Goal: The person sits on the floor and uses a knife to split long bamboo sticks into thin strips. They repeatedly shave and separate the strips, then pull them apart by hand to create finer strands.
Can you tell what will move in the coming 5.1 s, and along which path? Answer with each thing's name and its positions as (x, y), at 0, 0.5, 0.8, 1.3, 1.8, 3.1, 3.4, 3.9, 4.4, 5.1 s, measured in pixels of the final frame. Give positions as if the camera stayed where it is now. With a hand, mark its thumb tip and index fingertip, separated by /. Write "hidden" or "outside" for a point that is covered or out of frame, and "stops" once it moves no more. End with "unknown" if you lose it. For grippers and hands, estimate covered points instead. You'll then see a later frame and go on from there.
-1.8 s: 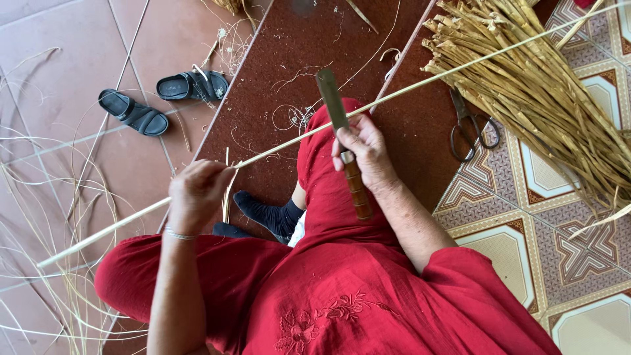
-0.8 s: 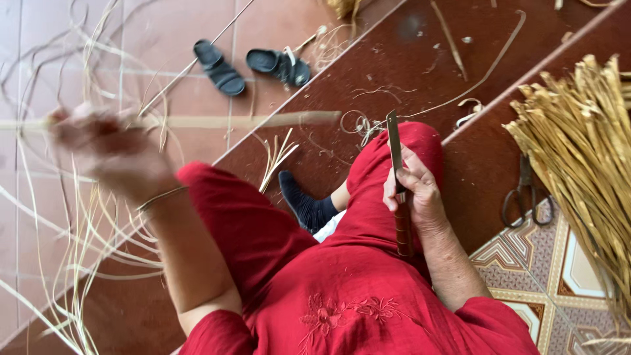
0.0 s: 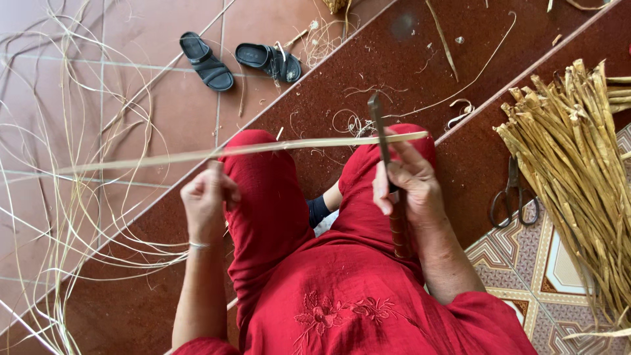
wooden-handled knife: (388, 176) (371, 205) (390, 190) (381, 191) (375, 195) (377, 203) stops
long pale bamboo strip: (197, 155) (196, 172) (184, 161) (180, 170) (184, 172) (188, 172) (188, 172) (190, 173) (191, 175) (191, 178)
left hand: (220, 163)/(232, 181) (346, 167)/(345, 149) (335, 158)/(334, 150) (339, 164)/(332, 159) (341, 171)/(338, 167) (345, 180)/(340, 177) (347, 184)/(341, 180) (349, 188)/(344, 183) (345, 187)/(340, 180) (347, 190)/(342, 188)
right hand: (393, 166)/(385, 131) (371, 200)/(361, 147) (391, 183)/(386, 142) (400, 169)/(365, 190) (395, 186)/(353, 163) (399, 199)/(357, 174) (399, 203)/(357, 178) (396, 208)/(360, 183) (397, 199)/(353, 177) (394, 199)/(353, 181)

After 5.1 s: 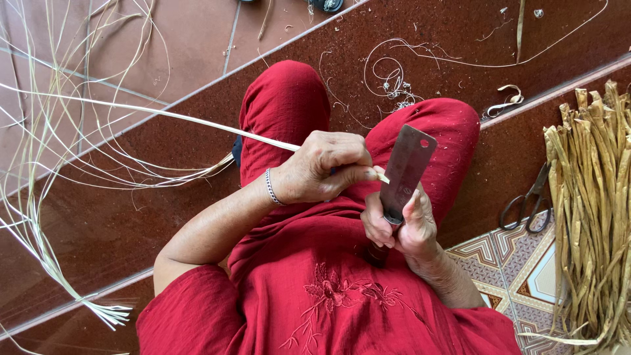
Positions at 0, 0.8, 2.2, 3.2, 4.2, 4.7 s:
wooden-handled knife: (396, 198) (398, 194) (392, 183) (404, 161) (434, 139) (490, 149)
long pale bamboo strip: (197, 120) (198, 115) (200, 126) (200, 124) (203, 124) (217, 133)
left hand: (373, 178)/(368, 173) (367, 174)/(360, 167) (382, 166)/(364, 162) (374, 155)/(362, 162) (313, 133)/(310, 153) (347, 131)/(343, 126)
right hand: (422, 200)/(379, 167) (426, 196)/(372, 162) (422, 172)/(368, 162) (433, 154)/(394, 151) (469, 129)/(421, 115) (500, 142)/(520, 117)

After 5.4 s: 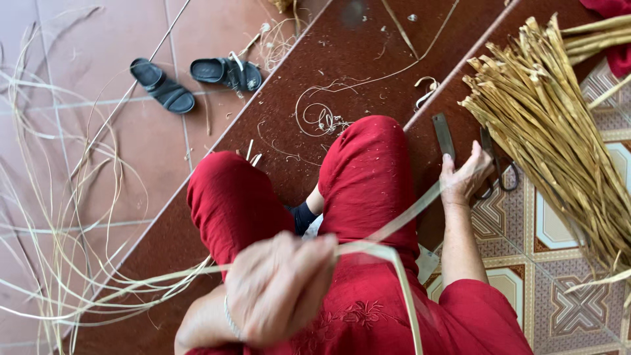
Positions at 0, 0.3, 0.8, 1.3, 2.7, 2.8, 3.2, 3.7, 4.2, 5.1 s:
long pale bamboo strip: (212, 269) (218, 295) (216, 300) (269, 299) (275, 174) (274, 170) (268, 141) (274, 124) (277, 127) (263, 124)
left hand: (334, 247)/(331, 237) (315, 309)/(313, 296) (314, 322)/(291, 291) (258, 295)/(243, 301) (278, 171)/(249, 185) (277, 168)/(250, 179) (271, 142)/(242, 154) (257, 126)/(247, 133) (275, 127)/(271, 129) (270, 119)/(268, 121)
right hand: (446, 150)/(477, 134) (405, 162)/(399, 151) (394, 339)/(363, 318) (399, 200)/(386, 212) (375, 72)/(371, 87) (376, 68)/(372, 83) (370, 85)/(345, 83) (316, 106)/(308, 111) (314, 81)/(309, 88) (288, 93)/(279, 91)

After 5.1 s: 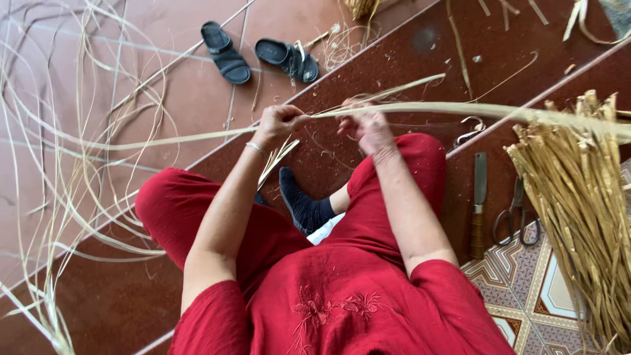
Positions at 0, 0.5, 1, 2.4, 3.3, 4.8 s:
long pale bamboo strip: (311, 116) (355, 157) (555, 263) (289, 200) (270, 234) (318, 187)
left hand: (318, 114)/(315, 115) (347, 170)/(351, 162) (316, 282)/(323, 262) (258, 188)/(236, 187) (232, 198)/(216, 200) (264, 189)/(255, 191)
right hand: (345, 95)/(337, 91) (394, 136)/(376, 155) (460, 350)/(418, 347) (409, 273)/(377, 228) (574, 283)/(499, 272) (406, 203)/(406, 178)

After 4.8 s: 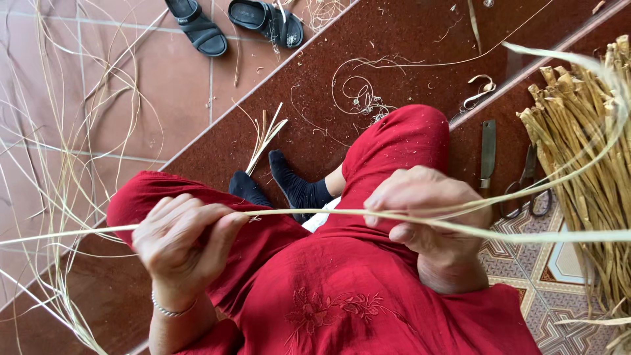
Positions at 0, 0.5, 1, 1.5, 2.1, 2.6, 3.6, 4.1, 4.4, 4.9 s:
long pale bamboo strip: (296, 211) (352, 175) (351, 158) (343, 152) (339, 169) (362, 165) (341, 124) (367, 148) (353, 149) (354, 193)
left hand: (238, 211)/(228, 216) (354, 193)/(352, 172) (344, 171)/(348, 160) (326, 165)/(339, 151) (321, 178)/(330, 169) (358, 176)/(362, 161) (335, 142)/(339, 129) (363, 159)/(370, 133) (346, 160)/(339, 149) (346, 205)/(342, 195)
right hand: (398, 231)/(398, 200) (384, 169)/(380, 157) (403, 146)/(384, 144) (394, 142)/(376, 145) (458, 127)/(439, 128) (421, 147)/(414, 121) (501, 96)/(484, 94) (379, 139)/(369, 139) (410, 129)/(397, 128) (388, 159)/(375, 164)

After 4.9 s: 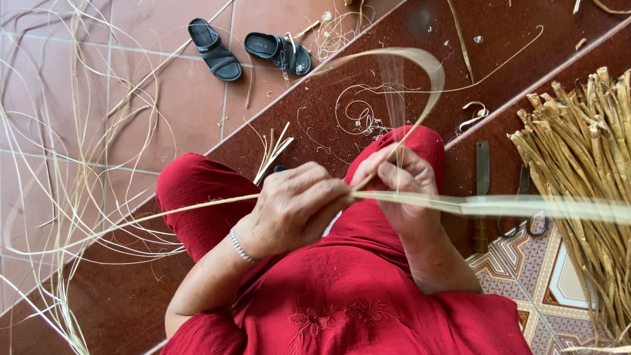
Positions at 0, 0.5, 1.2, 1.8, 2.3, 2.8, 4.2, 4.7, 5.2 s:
long pale bamboo strip: (355, 193) (191, 281) (311, 276) (318, 200) (330, 205) (322, 202) (170, 184) (256, 193) (264, 137)
left hand: (347, 201)/(344, 191) (333, 325)/(333, 302) (265, 238)/(235, 224) (305, 199)/(288, 192) (308, 202)/(293, 178) (275, 174)/(258, 162) (259, 290)/(242, 244) (228, 181)/(222, 173) (244, 137)/(229, 139)
right hand: (385, 165)/(373, 169) outside (485, 248)/(471, 240) (499, 176)/(482, 136) (372, 206)/(363, 202) (346, 222)/(353, 206) (493, 354)/outside (498, 156)/(471, 166) (524, 81)/(495, 94)

